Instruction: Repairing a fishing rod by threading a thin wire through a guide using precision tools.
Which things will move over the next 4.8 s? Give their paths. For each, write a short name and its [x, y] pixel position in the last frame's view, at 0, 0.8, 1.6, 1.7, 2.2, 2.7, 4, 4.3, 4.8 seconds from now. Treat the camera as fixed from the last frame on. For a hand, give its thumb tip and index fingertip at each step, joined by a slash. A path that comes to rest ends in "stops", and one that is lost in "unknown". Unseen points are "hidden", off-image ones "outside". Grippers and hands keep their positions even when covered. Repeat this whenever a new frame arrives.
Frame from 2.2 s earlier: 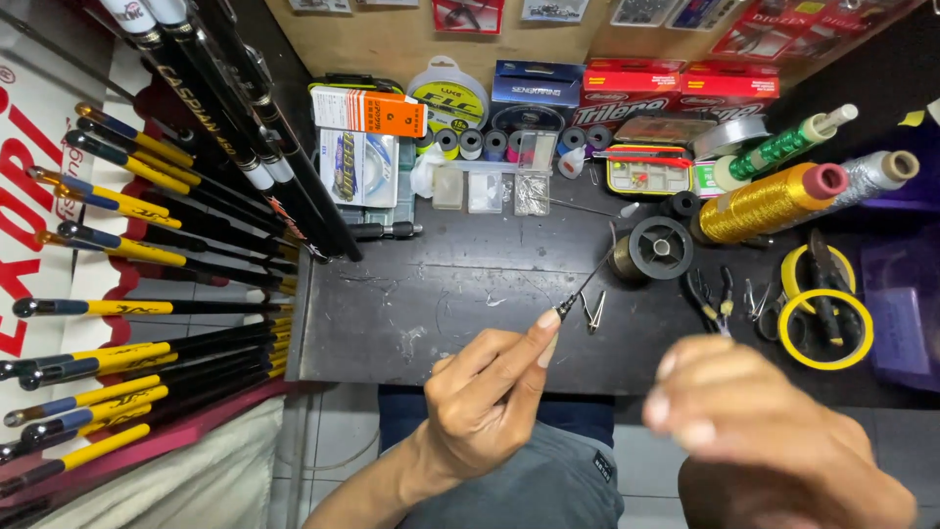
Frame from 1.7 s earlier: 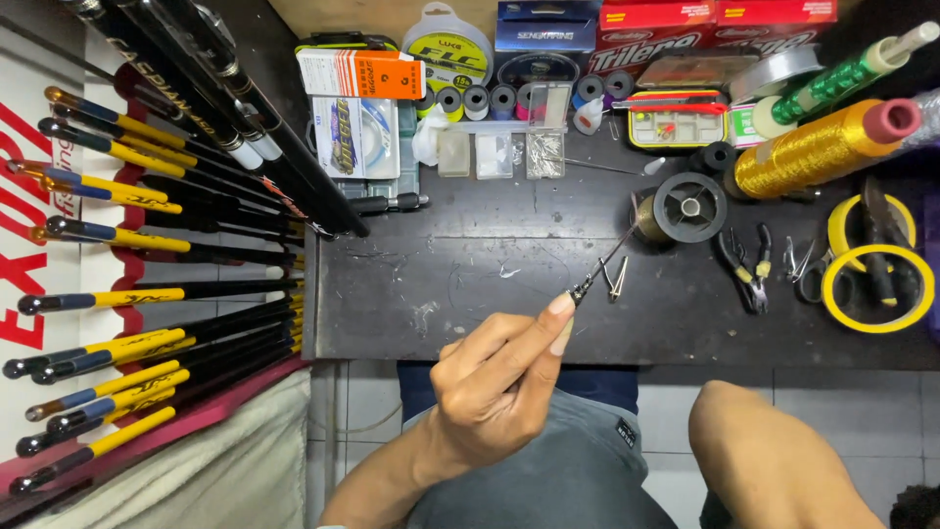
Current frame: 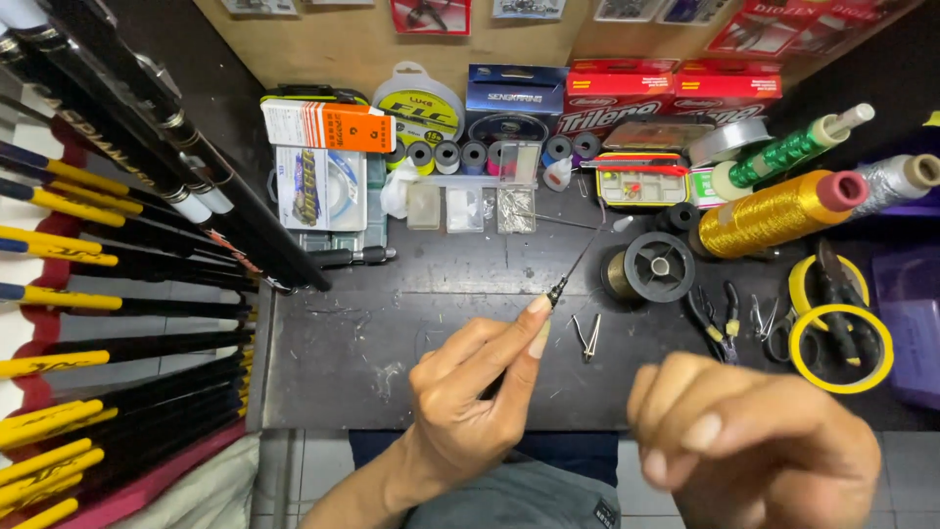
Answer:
thin black fishing rod tip section: [555, 294] [577, 223] [538, 304] [539, 307] [531, 326] [535, 335] [533, 374] [532, 377] [529, 382]
left hand: [537, 335]/[540, 309] [553, 278]/[560, 238] [516, 340]/[522, 315] [517, 346]/[523, 321] [506, 363]/[518, 340] [513, 372]/[520, 349] [535, 412]/[515, 391] [527, 411]/[518, 408] [534, 426]/[514, 399]
right hand: [799, 503]/[697, 446] [616, 262]/[585, 237] [578, 351]/[580, 305] [578, 364]/[565, 340] [582, 330]/[506, 321] [572, 334]/[559, 335] [595, 375]/[591, 278] stops

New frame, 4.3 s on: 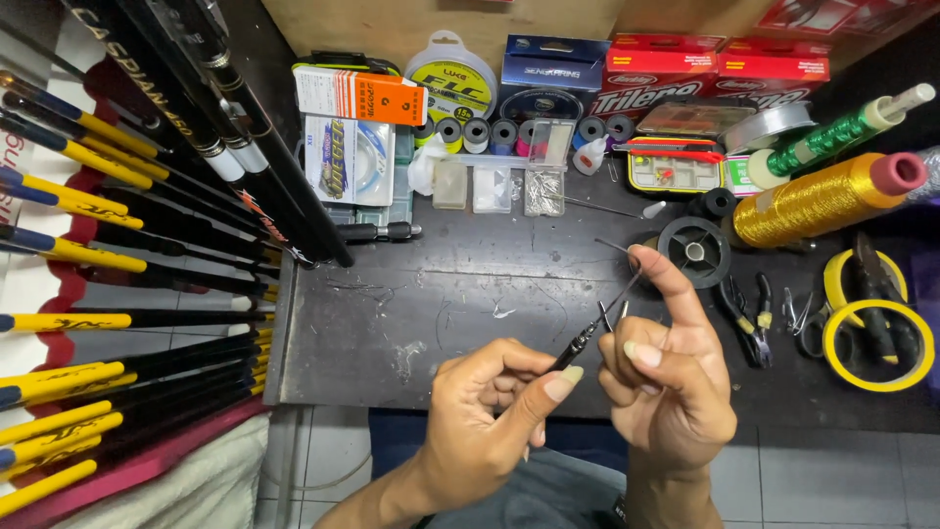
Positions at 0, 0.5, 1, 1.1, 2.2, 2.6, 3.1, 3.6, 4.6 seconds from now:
thin black fishing rod tip section: [574, 348] [571, 353] [575, 350] [574, 351] [575, 319] [581, 323] [565, 332] [572, 331] [564, 332]
left hand: [569, 382]/[557, 380] [575, 399]/[553, 370] [566, 384]/[567, 366] [571, 385]/[559, 342] [558, 355]/[561, 329] [561, 355]/[566, 332] [544, 371]/[549, 342] stops
right hand: [641, 349]/[638, 251] [640, 350]/[638, 252] [638, 350]/[635, 253] [639, 348]/[636, 252] [670, 373]/[633, 242] [850, 418]/[660, 228] [752, 324]/[603, 262] [792, 354]/[695, 221] [594, 358]/[589, 356]

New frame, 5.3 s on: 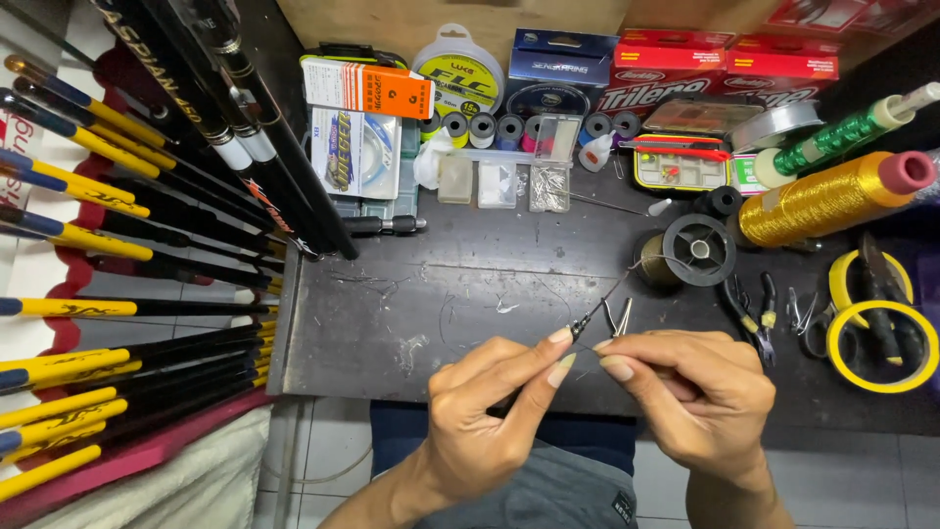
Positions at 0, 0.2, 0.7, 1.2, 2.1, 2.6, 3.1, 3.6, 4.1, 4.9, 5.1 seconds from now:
thin black fishing rod tip section: [577, 328] [578, 329] [568, 336] [565, 341] [566, 343] [571, 345] [573, 354] [573, 354] [561, 345] [574, 353] [570, 356]
thin thread: [587, 347] [591, 346] [600, 344] [602, 345] [604, 346] [607, 348] [608, 352] [605, 355] [610, 355] [599, 356] [599, 356]
left hand: [559, 365]/[563, 336] [558, 367]/[564, 337] [546, 368]/[559, 328] [564, 377]/[546, 371] [569, 379]/[548, 368] [555, 373]/[561, 379] [569, 386]/[557, 385] [573, 385]/[570, 380] [575, 376]/[548, 362] [559, 381]/[577, 383] [577, 394]/[566, 371]
right hand: [607, 356]/[609, 349] [611, 354]/[610, 347] [629, 352]/[632, 346] [638, 352]/[639, 346] [635, 354]/[639, 350] [633, 357]/[644, 351] [628, 364]/[643, 352] [623, 363]/[638, 351] [634, 368]/[650, 354] [616, 367]/[628, 351] [614, 367]/[630, 353]

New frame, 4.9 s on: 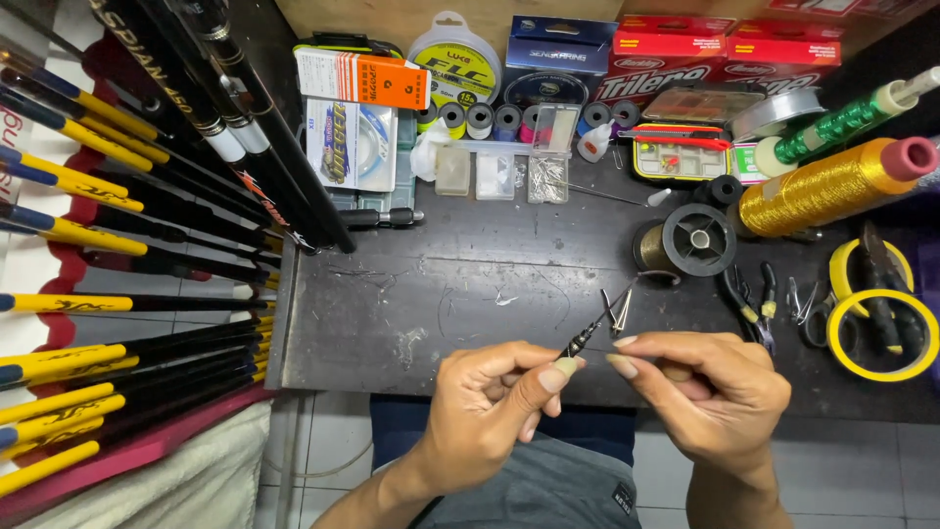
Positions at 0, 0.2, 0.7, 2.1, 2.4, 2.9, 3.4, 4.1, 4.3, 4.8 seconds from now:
thin black fishing rod tip section: [574, 345] [570, 348] [577, 347] [583, 328] [582, 328] [590, 344] [589, 345] [586, 341] [582, 338] [571, 326]
left hand: [559, 373]/[577, 375] [578, 387]/[566, 363] [567, 377]/[565, 382] [565, 358]/[571, 337] [567, 360]/[570, 338] [576, 378]/[577, 354] [575, 380]/[573, 356] [568, 373]/[569, 349] [568, 371]/[570, 349] [556, 360]/[558, 336]
right hand: [616, 359]/[628, 343] [615, 359]/[631, 345] [615, 358]/[630, 343] [606, 354]/[616, 343] [645, 365]/[622, 327] [642, 358]/[589, 329] [677, 383]/[626, 357] [576, 368]/[555, 316] [570, 355]/[562, 341] [659, 365]/[648, 381]

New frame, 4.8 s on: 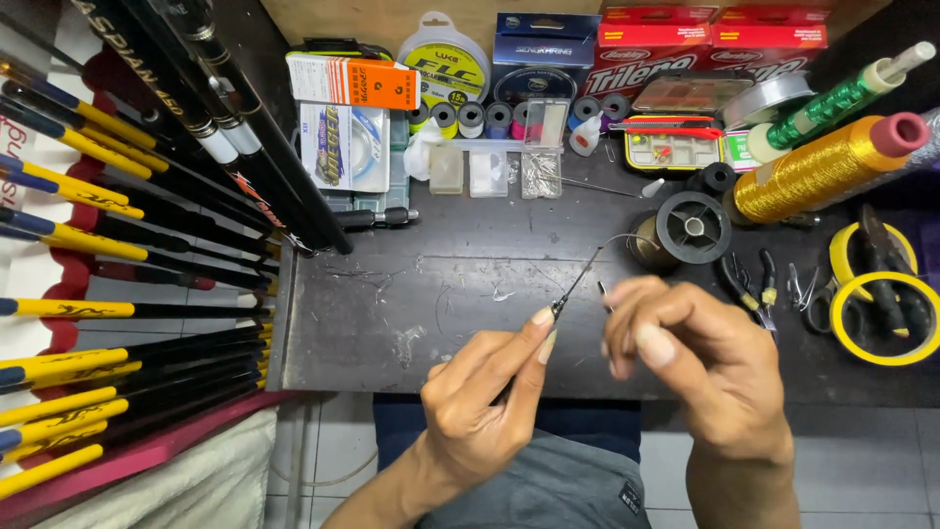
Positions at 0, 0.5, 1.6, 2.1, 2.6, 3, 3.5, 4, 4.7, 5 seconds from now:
thin black fishing rod tip section: [558, 307] [550, 303] [439, 263] [390, 250] [328, 240] [297, 231] [223, 234] [274, 237] [242, 244] [181, 244]
thin thread: hidden hidden [554, 346] [528, 330] [512, 297] [500, 270] [432, 265] [452, 276] [434, 282] [409, 283]
left hand: [545, 342]/[544, 316] [533, 335]/[536, 312] [437, 299]/[425, 277] [392, 282]/[377, 263] [338, 275]/[313, 254] [309, 268]/[278, 244] [236, 265]/[203, 242] [287, 275]/[257, 248] [254, 276]/[223, 254] [191, 273]/[158, 251]
right hand: [644, 339]/[636, 357] [582, 417]/[520, 380] [736, 495]/[684, 486] [721, 482]/[685, 474] [842, 445]/[778, 442] [900, 314]/[845, 336] [650, 261]/[629, 282] [633, 304]/[611, 315] [663, 291]/[598, 269] [616, 321]/[598, 315]

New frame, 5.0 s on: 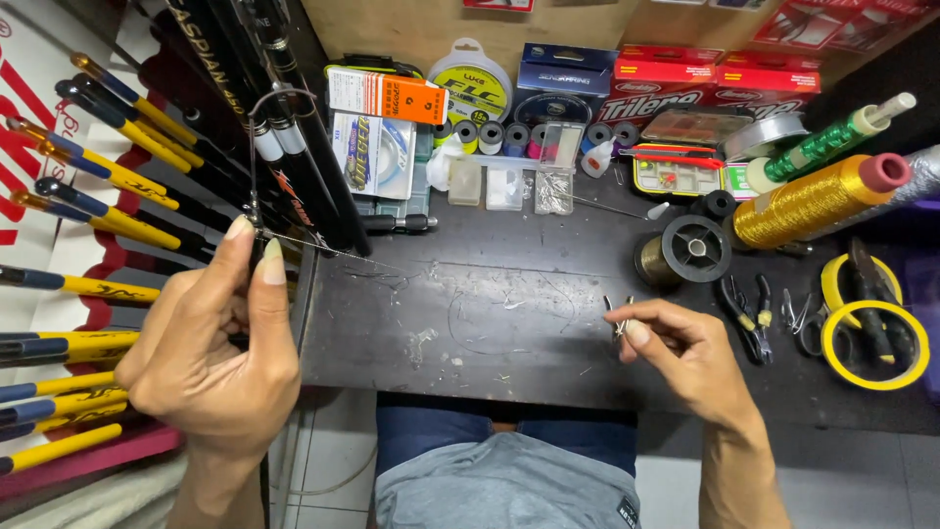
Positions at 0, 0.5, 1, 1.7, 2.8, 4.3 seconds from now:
thin black fishing rod tip section: [256, 225] [215, 219] [213, 219] [456, 263] [535, 271] [539, 199]
thin thread: [433, 284] [447, 282] [453, 277] [517, 289] [553, 283] [558, 215]
left hand: [260, 252]/[237, 229] [229, 245]/[200, 227] [228, 248]/[200, 233] [454, 300]/[443, 274] [519, 303]/[521, 280] [526, 235]/[525, 206]
right hand: [629, 328]/[611, 323] [684, 324]/[673, 337] [700, 320]/[692, 329] [601, 312]/[583, 290] [574, 280]/[560, 289] [578, 210]/[573, 223]

